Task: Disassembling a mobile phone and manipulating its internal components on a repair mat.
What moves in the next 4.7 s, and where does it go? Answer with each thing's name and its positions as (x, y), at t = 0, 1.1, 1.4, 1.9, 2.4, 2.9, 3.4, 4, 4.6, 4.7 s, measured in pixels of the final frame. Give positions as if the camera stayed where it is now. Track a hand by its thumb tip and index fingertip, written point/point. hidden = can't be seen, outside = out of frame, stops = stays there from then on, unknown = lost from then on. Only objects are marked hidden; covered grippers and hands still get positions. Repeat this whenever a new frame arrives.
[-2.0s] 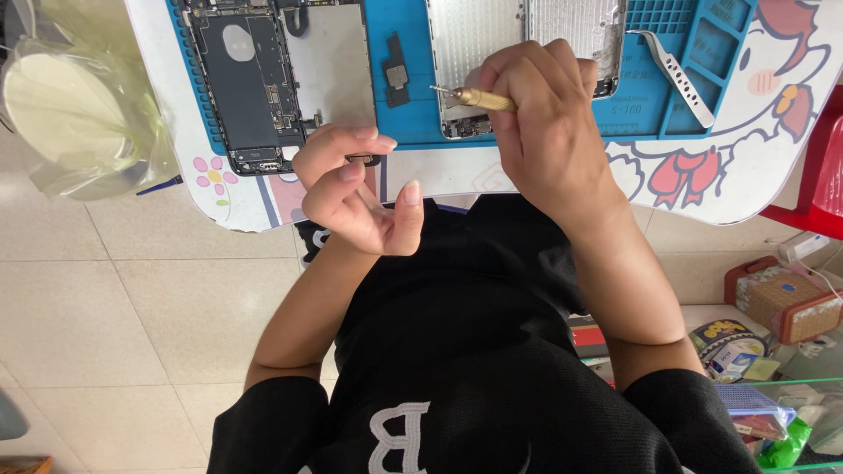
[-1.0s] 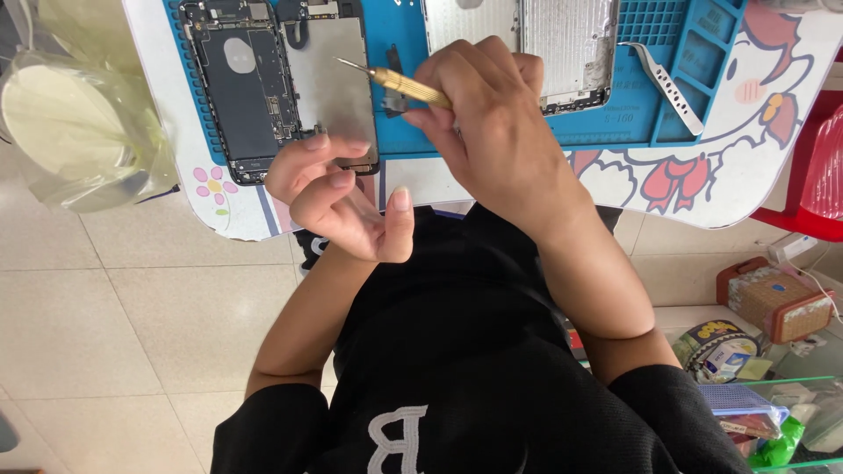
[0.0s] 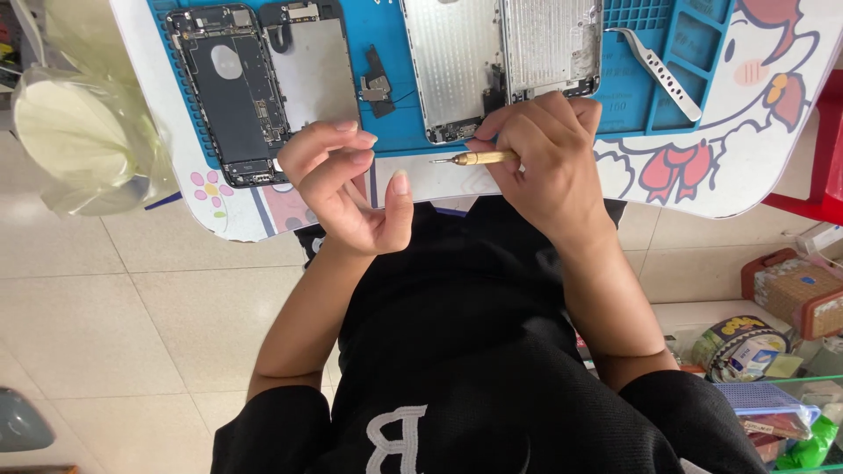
gold-handled screwdriver: (485, 158) (483, 158) (486, 157) (488, 155) (492, 172) (593, 203) (642, 182) (673, 91) (695, 59) (703, 53)
silver phone back housing: (454, 55) (454, 55) (454, 55) (463, 43) (463, 47) (462, 58) (481, 85) (427, 58) (451, 46) (459, 51)
black charging port flex cable: (477, 124) (477, 124) (477, 124) (476, 119) (482, 123) (498, 154) (505, 195) (456, 180) (449, 184) (452, 186)
left hand: (401, 171)/(359, 155) (415, 161)/(399, 137) (401, 5)/outside outside outside outside outside outside outside outside
right hand: (475, 140)/(502, 155) (483, 136)/(499, 151) (484, 141)/(500, 154) (484, 148)/(489, 151) (474, 144)/(517, 169) (534, 170)/(570, 189) (549, 158)/(566, 179) (646, 110)/(614, 138) (690, 51)/(708, 50) (693, 50)/(719, 40)

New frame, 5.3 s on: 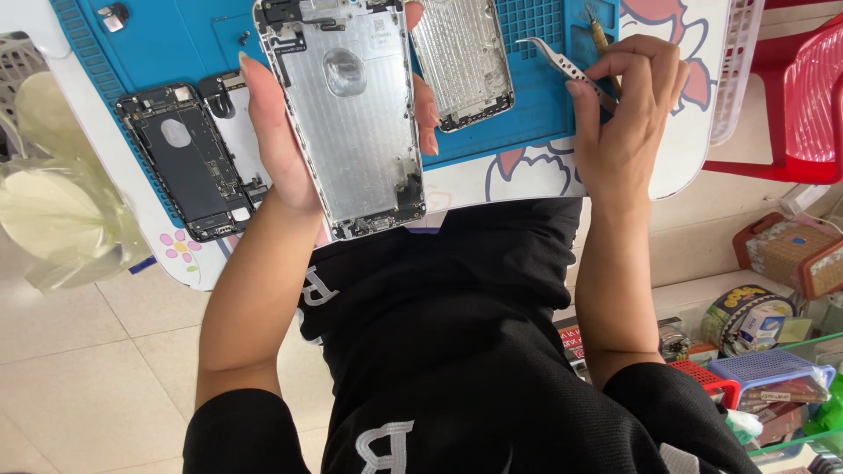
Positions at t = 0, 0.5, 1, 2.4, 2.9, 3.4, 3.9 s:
curved metal tweezers: (569, 68) (571, 81) (466, 197) (373, 224) (371, 220) (364, 216) (360, 215)
silver phone back housing: (346, 112) (357, 116) (384, 133) (416, 162) (406, 155) stops
black charging port flex cable: (396, 213) (399, 212) (398, 225) (399, 237) (402, 236) stops
left hand: (228, 75)/(395, 34) (247, 87)/(396, 29) (296, 79)/(433, 74) (402, 113)/(405, 186) (379, 104)/(394, 186) (387, 107)/(425, 180) (384, 99)/(422, 171)
right hand: (572, 80)/(596, 76) (585, 88)/(609, 89) (490, 186)/(500, 175) (400, 218)/(400, 206) (407, 216)/(400, 206) (401, 214)/(384, 199) (403, 211)/(382, 197)

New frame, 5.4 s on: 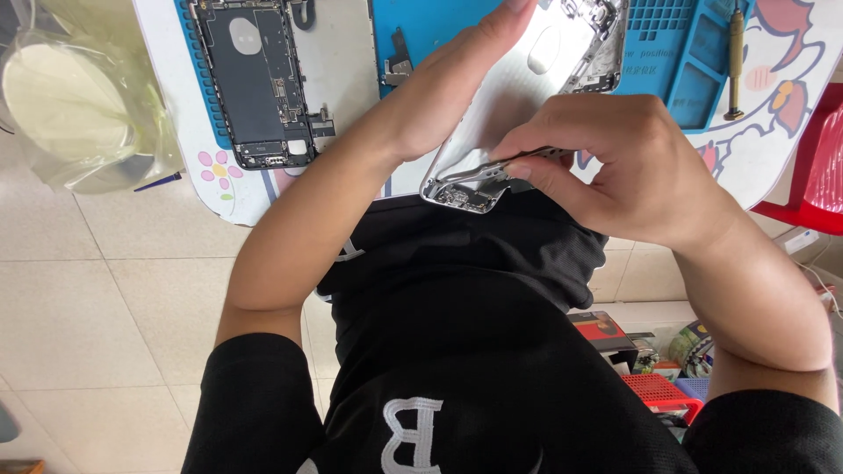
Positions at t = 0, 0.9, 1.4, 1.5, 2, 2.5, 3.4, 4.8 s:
curved metal tweezers: (501, 166) (502, 162) (507, 161) (508, 161) (644, 136) (664, 128) (569, 155) (708, 101)
silver phone back housing: (519, 92) (520, 99) (521, 91) (520, 92) (520, 103) (367, 113) (330, 78) (330, 78)
black charging port flex cable: (479, 195) (481, 198) (484, 192) (484, 191) (582, 164) (612, 145) (523, 174) (555, 193)
left hand: (501, 12)/outside (513, 26)/outside (506, 19)/(542, 1) (502, 16)/outside (504, 22)/(583, 53) (353, 70)/(356, 64) (421, 137)/(415, 105) (526, 163)/(526, 158)
right hand: (518, 167)/(510, 153) (519, 167)/(504, 153) (525, 158)/(514, 146) (524, 156)/(516, 144) (669, 129)/(669, 125) (679, 127)/(680, 116) (582, 158)/(581, 144) (711, 123)/(714, 103)

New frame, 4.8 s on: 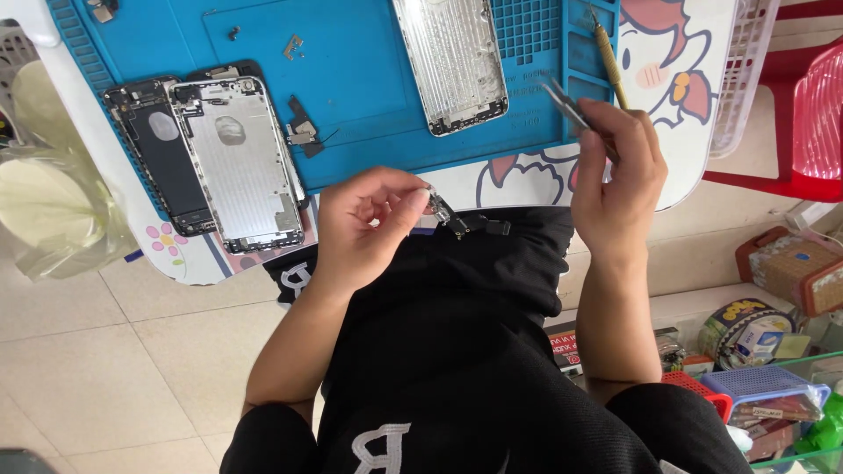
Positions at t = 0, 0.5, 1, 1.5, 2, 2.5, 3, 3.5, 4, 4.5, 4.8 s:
curved metal tweezers: (576, 116) (550, 105) (559, 110) stops
shiny ridged phone back housing: (452, 53) (452, 53) (452, 53) (452, 53) (452, 53) (452, 53) (452, 53) (452, 53) (460, 34) (454, 43) (447, 77)
black charging port flex cable: (457, 221) (457, 169) (485, 192) (487, 215) (489, 207) (475, 207) (479, 201) (495, 166) (506, 85) (502, 82) (495, 132)
left hand: (424, 199)/(425, 194) (407, 184)/(417, 180) (434, 212)/(446, 202) (437, 221)/(446, 210) (440, 211)/(447, 199) (455, 214)/(458, 205) (456, 203)/(457, 192) (484, 195)/(473, 148) (471, 137)/(416, 59) (445, 106)/(376, 26) (431, 107)/(436, 62)
right hand: (593, 132)/(590, 113) (559, 151)/(565, 131) (486, 225)/(507, 146) (486, 217)/(518, 185) (475, 211)/(492, 180) (462, 213)/(471, 190) (471, 204)/(480, 180) (488, 173)/(495, 160) (529, 40)/(519, 53) (535, 35)/(516, 37) (521, 95)/(511, 106)

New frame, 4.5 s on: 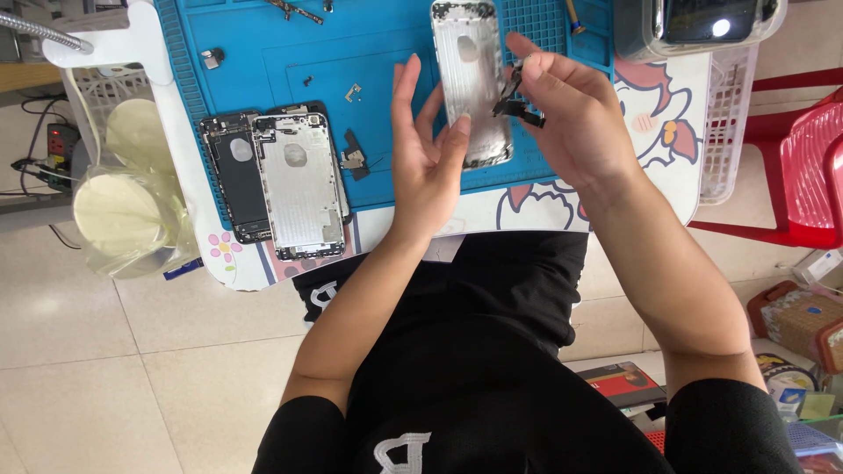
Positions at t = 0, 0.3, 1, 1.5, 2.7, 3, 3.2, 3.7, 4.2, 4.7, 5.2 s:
shiny ridged phone back housing: (472, 84) (464, 112) (440, 184) (440, 212) (432, 199) (423, 195) (425, 193) stops
black charging port flex cable: (512, 103) (508, 136) (479, 217) (515, 313) (462, 267) (461, 266) (460, 265) (458, 263) (460, 258) hidden hidden
left hand: (467, 122)/(415, 62) (455, 124)/(458, 93) (374, 185)/(427, 110) (378, 213)/(458, 139) (364, 176)/(438, 139) (354, 169)/(438, 150) (359, 163)/(439, 144) stops
right hand: (538, 66)/(523, 69) (528, 107)/(521, 116) (492, 207)/(485, 205) (523, 322)/(528, 298) (444, 309)/(434, 282) (443, 289)/(432, 270) (441, 291)/(432, 271) (446, 289)/(427, 275) (441, 293)/(428, 270) (446, 289)/(423, 275) (446, 289)/(435, 264)

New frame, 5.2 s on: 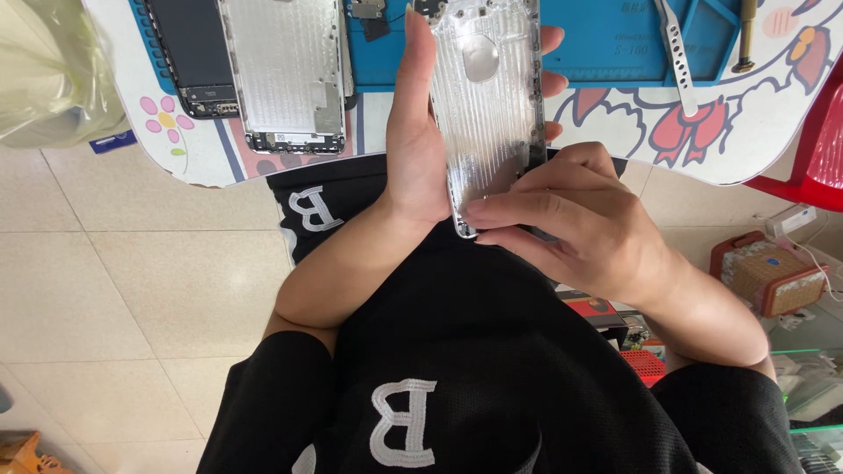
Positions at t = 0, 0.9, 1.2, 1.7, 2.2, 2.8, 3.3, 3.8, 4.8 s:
shiny ridged phone back housing: (486, 100) (483, 86) (494, 83) (575, 4) outside outside stops
black charging port flex cable: hidden (528, 198) (537, 187) (592, 115) (600, 50) outside stops
left hand: (393, 28)/(519, 23) outside outside (580, 159)/(601, 80) (574, 73)/(608, 35) (558, 33)/outside (568, 21)/outside (563, 23)/outside (582, 97)/(616, 69)
right hand: (485, 242)/(483, 211) (554, 215)/(605, 151) (578, 173)/(565, 126) (626, 111)/(631, 53) (639, 38)/outside outside (634, 50)/(613, 19) (632, 47)/(612, 20) (648, 54)/(641, 21)

